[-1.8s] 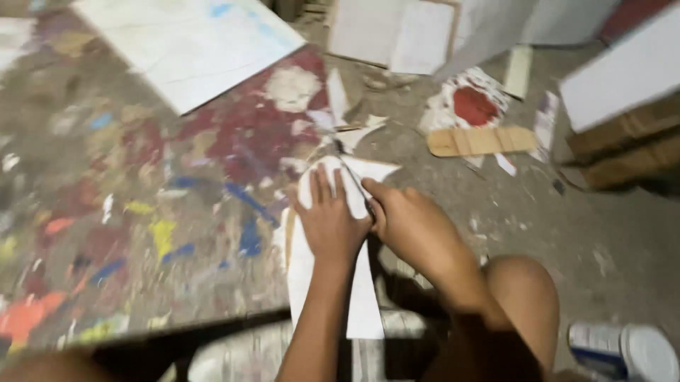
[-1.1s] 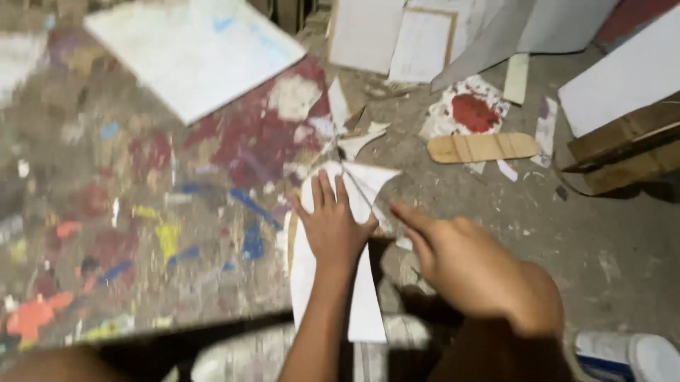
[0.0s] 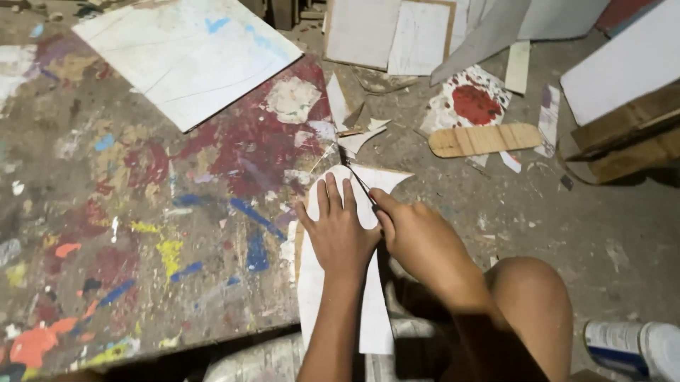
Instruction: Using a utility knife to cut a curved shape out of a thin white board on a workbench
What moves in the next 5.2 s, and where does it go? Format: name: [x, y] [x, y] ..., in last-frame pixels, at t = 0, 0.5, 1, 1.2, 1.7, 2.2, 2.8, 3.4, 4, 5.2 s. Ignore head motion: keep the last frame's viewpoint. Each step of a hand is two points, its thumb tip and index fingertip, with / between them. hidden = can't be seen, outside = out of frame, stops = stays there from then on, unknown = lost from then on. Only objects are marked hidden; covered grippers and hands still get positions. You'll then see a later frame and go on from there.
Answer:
hand saw with red and black handle: [371, 196] [383, 215] [393, 218] [390, 213] [397, 221] [385, 213] [398, 233] [398, 226] [383, 218] [378, 199]
left hand: [379, 221]/[345, 185] [378, 222]/[339, 182] [386, 228]/[343, 181] [388, 225]/[343, 180] [387, 226]/[342, 180] [388, 224]/[344, 180] [388, 222]/[344, 180] [391, 233]/[349, 183] [385, 224]/[347, 182] [384, 225]/[352, 185]
right hand: [382, 219]/[370, 202] [410, 251]/[398, 212] [416, 254]/[398, 223] [413, 255]/[394, 222] [417, 255]/[394, 218] [402, 251]/[386, 220] [424, 290]/[425, 255] [426, 277]/[439, 246] [410, 271]/[419, 271] [398, 250]/[402, 247]

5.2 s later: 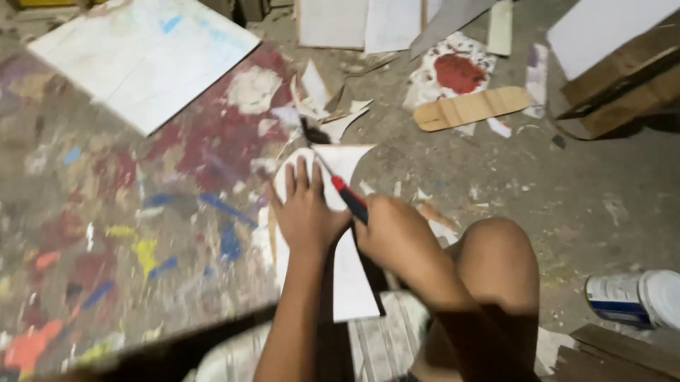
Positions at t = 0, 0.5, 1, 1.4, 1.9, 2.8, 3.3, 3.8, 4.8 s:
hand saw with red and black handle: [336, 181] [325, 185] [316, 169] [377, 202] [469, 93] [376, 180] [419, 215] [409, 200] [398, 192]
left hand: [350, 207]/[316, 172] [348, 215]/[317, 170] [340, 204]/[316, 173] [355, 213]/[315, 171] [315, 191]/[292, 165] [318, 242]/[304, 200] [327, 204]/[314, 181] [333, 194]/[314, 163] [333, 190]/[313, 163]
right hand: [360, 228]/[368, 226] [347, 215]/[354, 217] [334, 194]/[336, 181] [414, 252]/[405, 208] [474, 166]/[468, 149] [410, 217]/[404, 199] [451, 247]/[436, 208] [451, 240]/[422, 199] [434, 229]/[408, 186]

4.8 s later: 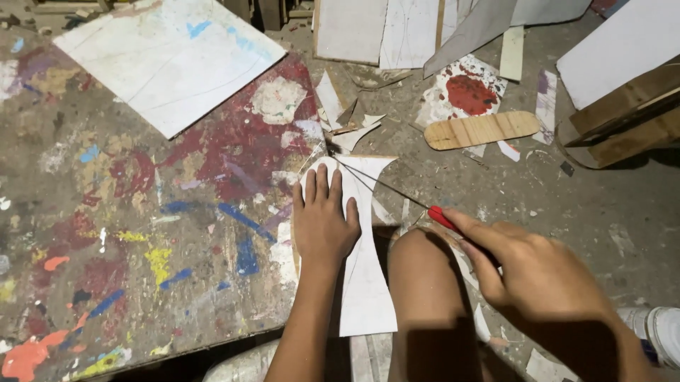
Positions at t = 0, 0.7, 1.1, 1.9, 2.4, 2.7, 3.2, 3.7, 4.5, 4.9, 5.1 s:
hand saw with red and black handle: [432, 211] [395, 214] [416, 213] [397, 211] [396, 205] [394, 203] [394, 207] [385, 206] [398, 219] [395, 215] [378, 197]
left hand: [354, 199]/[336, 169] [353, 198]/[336, 167] [353, 199]/[336, 169] [355, 199]/[339, 170] [379, 206]/[339, 167] [386, 209]/[332, 164] [383, 211]/[320, 164] [384, 212]/[320, 165] stops
right hand: [469, 254]/[443, 207] [446, 264]/[403, 212] [437, 250]/[412, 209] [421, 244]/[400, 210] [419, 242]/[399, 206] [419, 239]/[398, 202] [416, 240]/[395, 202] [409, 240]/[387, 204] [423, 256]/[398, 216] [415, 249]/[390, 204] [400, 237]/[383, 204]

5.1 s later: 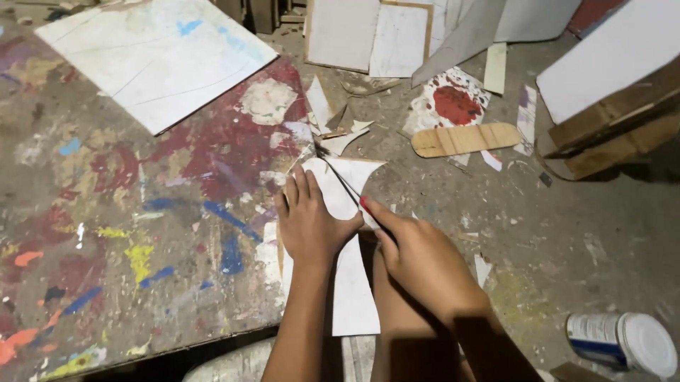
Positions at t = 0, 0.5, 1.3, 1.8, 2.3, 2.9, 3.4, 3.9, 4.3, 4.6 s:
hand saw with red and black handle: [362, 201] [382, 220] [382, 221] [362, 204] [376, 220] [393, 228] [385, 231] [371, 217] [350, 175] [360, 186]
left hand: [365, 213]/[304, 174] [360, 213]/[305, 171] [364, 213]/[306, 171] [366, 217]/[305, 172] [369, 219]/[304, 173] [361, 211]/[306, 170] [360, 217]/[304, 172] [366, 219]/[310, 173] [356, 209]/[318, 172] [361, 211]/[319, 174]
right hand: [383, 240]/[367, 208] [405, 256]/[381, 214] [401, 253]/[380, 217] [382, 244]/[363, 207] [396, 259]/[376, 216] [415, 268]/[393, 222] [410, 265]/[387, 220] [388, 253]/[377, 219] [354, 192]/[345, 172] [372, 222]/[359, 192]

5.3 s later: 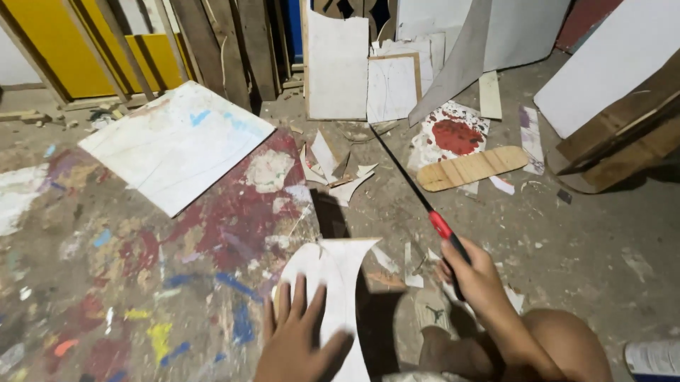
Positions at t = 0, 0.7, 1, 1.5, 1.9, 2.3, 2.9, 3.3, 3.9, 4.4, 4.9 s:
hand saw with red and black handle: [433, 214] [420, 202] [346, 266] [306, 292] [297, 278] stops
curved thin white board: [328, 322] [329, 317] [336, 316] [333, 318] [329, 300] [331, 298] [336, 308] stops
left hand: [346, 329]/[322, 279] [343, 336]/[326, 289] [331, 321]/[321, 282] [332, 318]/[330, 287] [335, 312]/[331, 285] [337, 310]/[331, 284] [328, 313]/[330, 288] [328, 313]/[329, 288] [329, 316]/[329, 289] [342, 316]/[331, 292] [340, 317]/[330, 294]
right hand: [441, 243]/[442, 258] [442, 230]/[425, 242] [357, 303]/[360, 292] [352, 243]/[351, 243] [316, 208]/[337, 229] [308, 204]/[331, 229] [316, 202]/[326, 231] [306, 216]/[339, 225] [313, 211]/[327, 230] [362, 242]/[378, 245] [353, 247]/[378, 239]

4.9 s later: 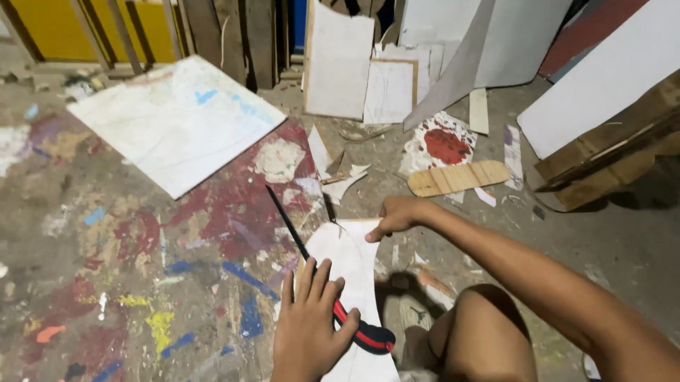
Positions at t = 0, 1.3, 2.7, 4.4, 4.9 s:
hand saw with red and black handle: [312, 266] [319, 271] [324, 274] [416, 294] hidden
curved thin white board: [344, 300] [354, 312] [348, 306] [326, 285] [323, 287]
left hand: [355, 307]/[341, 284] [358, 313]/[346, 284] [351, 301]/[335, 275] [372, 264]/[331, 207] [363, 266]/[332, 215]
right hand: [365, 239]/[388, 232] [380, 221]/[376, 212] [374, 215]/[374, 230] [442, 335]/[433, 300] unknown

